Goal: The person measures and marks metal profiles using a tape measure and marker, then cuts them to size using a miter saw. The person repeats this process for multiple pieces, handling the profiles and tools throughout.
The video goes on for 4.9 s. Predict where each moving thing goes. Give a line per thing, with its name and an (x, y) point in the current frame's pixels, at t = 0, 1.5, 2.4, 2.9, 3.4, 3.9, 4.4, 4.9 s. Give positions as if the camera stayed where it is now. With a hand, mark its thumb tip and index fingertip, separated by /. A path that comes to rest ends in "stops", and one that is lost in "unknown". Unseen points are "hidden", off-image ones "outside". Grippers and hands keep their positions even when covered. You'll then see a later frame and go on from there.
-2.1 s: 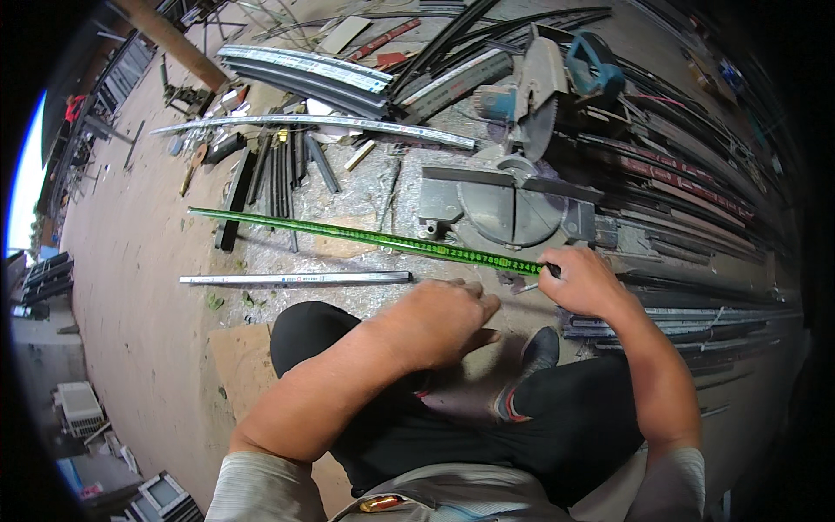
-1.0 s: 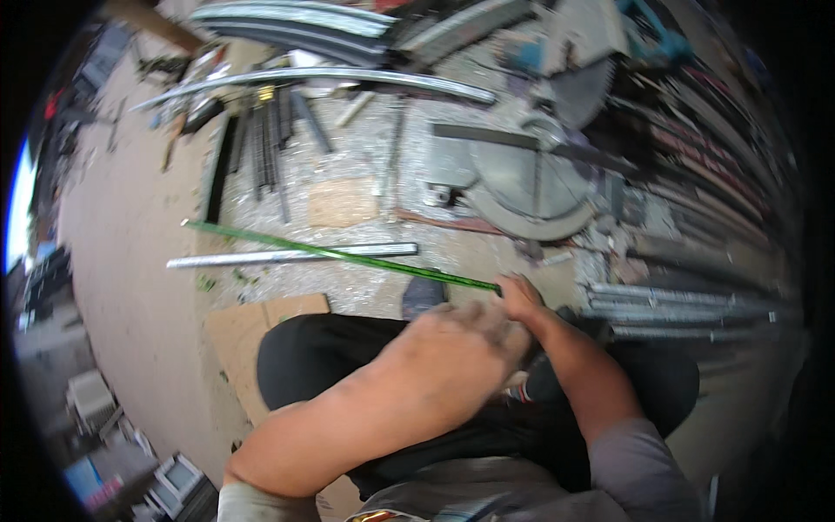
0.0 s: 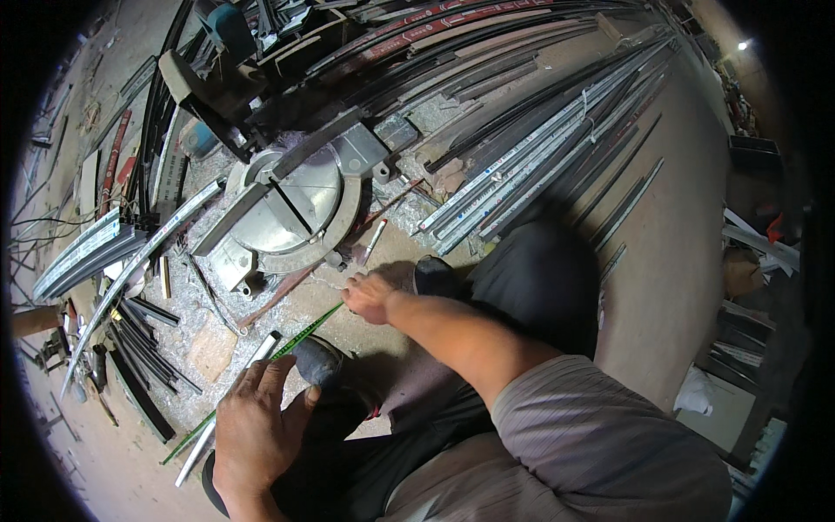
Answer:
long metal profile with white printed film: hidden hidden (572, 120) (601, 69) (538, 125) (520, 146) (520, 145) (511, 146)
left hand: (311, 394)/(289, 364) (306, 387)/(287, 362) (304, 397)/(287, 362) (317, 382)/(292, 357) (336, 305)/(334, 285) (348, 255)/(384, 260) (349, 249)/(380, 255) (338, 244)/(375, 253)
right hand: (361, 304)/(355, 295) (429, 230)/(427, 228) (457, 219)/(451, 199) (432, 150)/(448, 129) (362, 245)/(381, 212) (399, 242)/(374, 215) (404, 254)/(374, 224) (418, 254)/(398, 215)

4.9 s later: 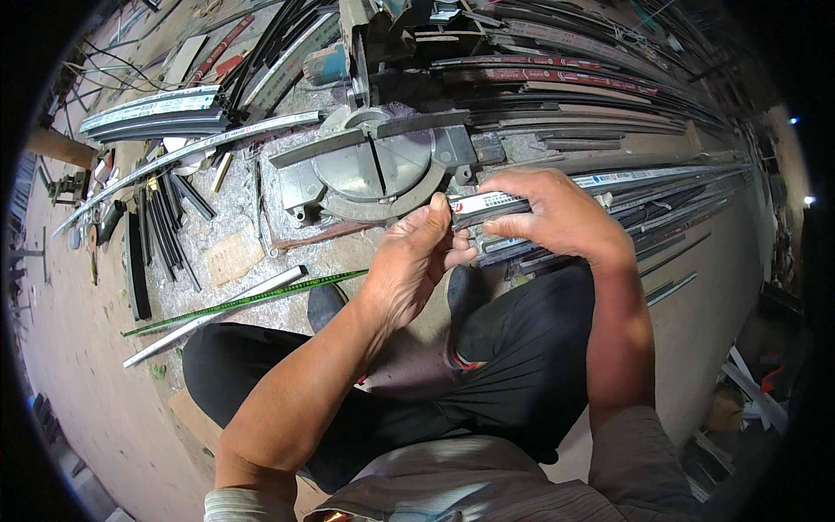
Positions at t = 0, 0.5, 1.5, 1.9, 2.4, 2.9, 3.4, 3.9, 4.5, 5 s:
long metal profile with white printed film: (594, 181) (590, 184) (638, 194) (641, 196) (631, 200) (612, 192) (607, 189) (568, 175) (558, 140) (506, 149)
left hand: (437, 195)/(460, 217) (442, 199)/(469, 214) (453, 245)/(436, 231) (440, 250)/(430, 231) (424, 270)/(427, 236) (375, 263)/(359, 247) (358, 253)/(344, 240) (316, 256)/(309, 241) (315, 210)/(300, 198) (321, 205)/(314, 189)
right hand: (493, 233)/(488, 199) (499, 231)/(489, 199) (471, 242)/(465, 211) (625, 175)/(636, 185) (632, 176)/(628, 181) (584, 177)/(585, 186) (617, 166)/(615, 175) (560, 158)/(558, 164) (556, 128)/(556, 134) (550, 136)/(544, 141)

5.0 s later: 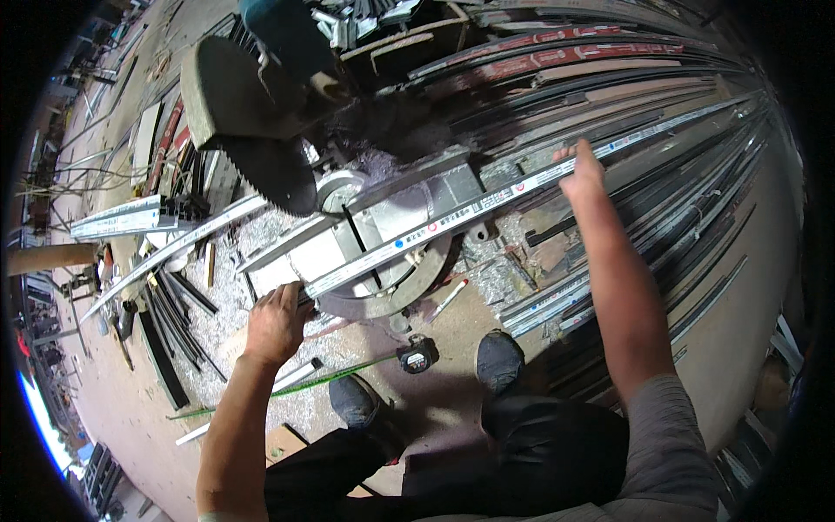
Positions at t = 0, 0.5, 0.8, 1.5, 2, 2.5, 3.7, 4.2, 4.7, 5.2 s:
long metal profile with white printed film: (528, 184) (495, 183) (495, 176) (492, 177) (493, 177) (489, 177) (483, 174) (483, 173) (477, 172) (485, 162)
left hand: (312, 308)/(300, 289) (326, 277)/(317, 268) (329, 269)/(319, 260) (327, 270)/(320, 264) (327, 268)/(321, 271) (329, 267)/(321, 251) (334, 259)/(324, 244) (334, 258)/(325, 240) (339, 253)/(323, 230) (340, 248)/(324, 244)
right hand: (580, 139)/(574, 147) (513, 172)/(517, 148) (453, 225)/(455, 193) (448, 238)/(458, 236) (456, 252)/(465, 251) (471, 206)/(476, 172) (477, 189)/(473, 164) (480, 187)/(476, 162) (487, 179)/(481, 156) (508, 164)/(504, 142)

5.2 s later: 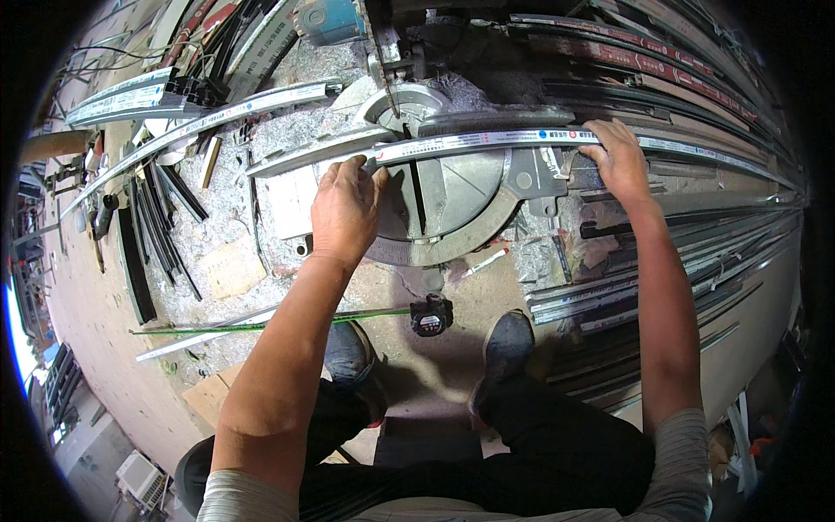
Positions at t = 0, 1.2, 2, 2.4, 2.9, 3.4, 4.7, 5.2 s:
left hand: (381, 173)/(360, 163) (402, 158)/(389, 159) (408, 157)/(393, 163) (407, 156)/(393, 160) (409, 154)/(393, 160) (406, 164)/(394, 159) stops
right hand: (585, 146)/(589, 123) (573, 147)/(577, 122) (565, 146)/(571, 126) stops

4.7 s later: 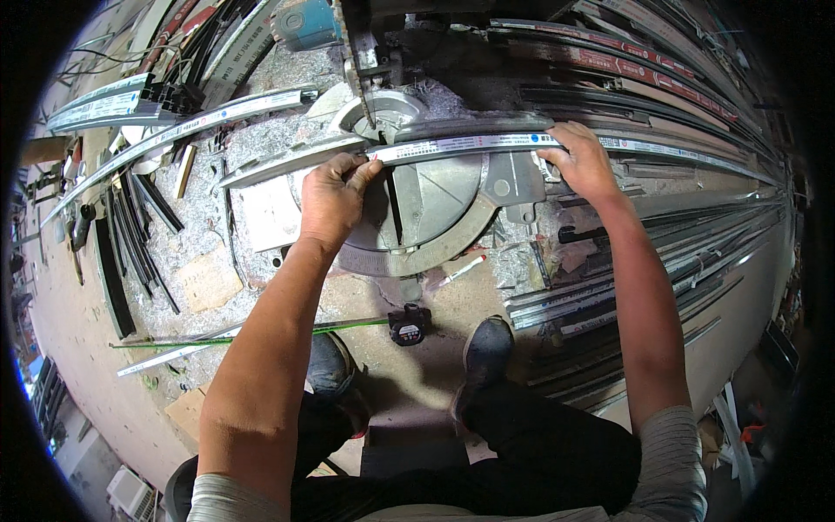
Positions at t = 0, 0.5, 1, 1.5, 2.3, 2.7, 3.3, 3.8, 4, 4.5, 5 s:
long metal profile with white printed film: (555, 140) (552, 137) (551, 135) (552, 138) (559, 139) (547, 139) (552, 139) (551, 139) (552, 138) (553, 139) (573, 141)
left hand: (378, 167)/(368, 169) (378, 171)/(366, 165) (379, 168)/(365, 169) (379, 170)/(367, 168) (376, 169)/(366, 170) (378, 168)/(367, 168) (339, 179)/(324, 168) (255, 177)/(237, 166) (257, 177)/(238, 167) (254, 179)/(236, 168) (134, 113)/(146, 98)
right hand: (542, 152)/(547, 132) (544, 152)/(551, 134) (545, 152)/(551, 144) (542, 153)/(550, 132) (541, 153)/(545, 118) (517, 148)/(533, 108) (521, 148)/(536, 109) (518, 149)/(536, 110) (520, 148)/(537, 110) (516, 149)/(534, 110) (509, 152)/(526, 112)

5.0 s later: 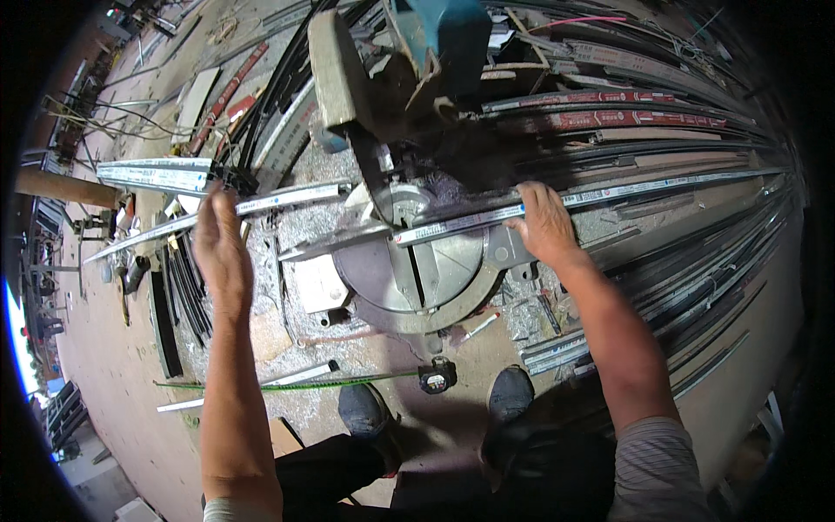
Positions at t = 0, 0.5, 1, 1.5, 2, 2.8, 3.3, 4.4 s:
long metal profile with white printed film: (561, 202) (571, 205) (551, 202) (549, 200) (582, 196) stops
miter saw with teal handle: (385, 91) (401, 92) (375, 109) (402, 143) (405, 166) (385, 205) (389, 204) (390, 213)
left hand: (220, 198)/(220, 183) outside outside (439, 16)/(435, 20) (539, 131)/(465, 84) (526, 230)/(444, 160) (529, 248)/(447, 181) (527, 269)/(447, 205)

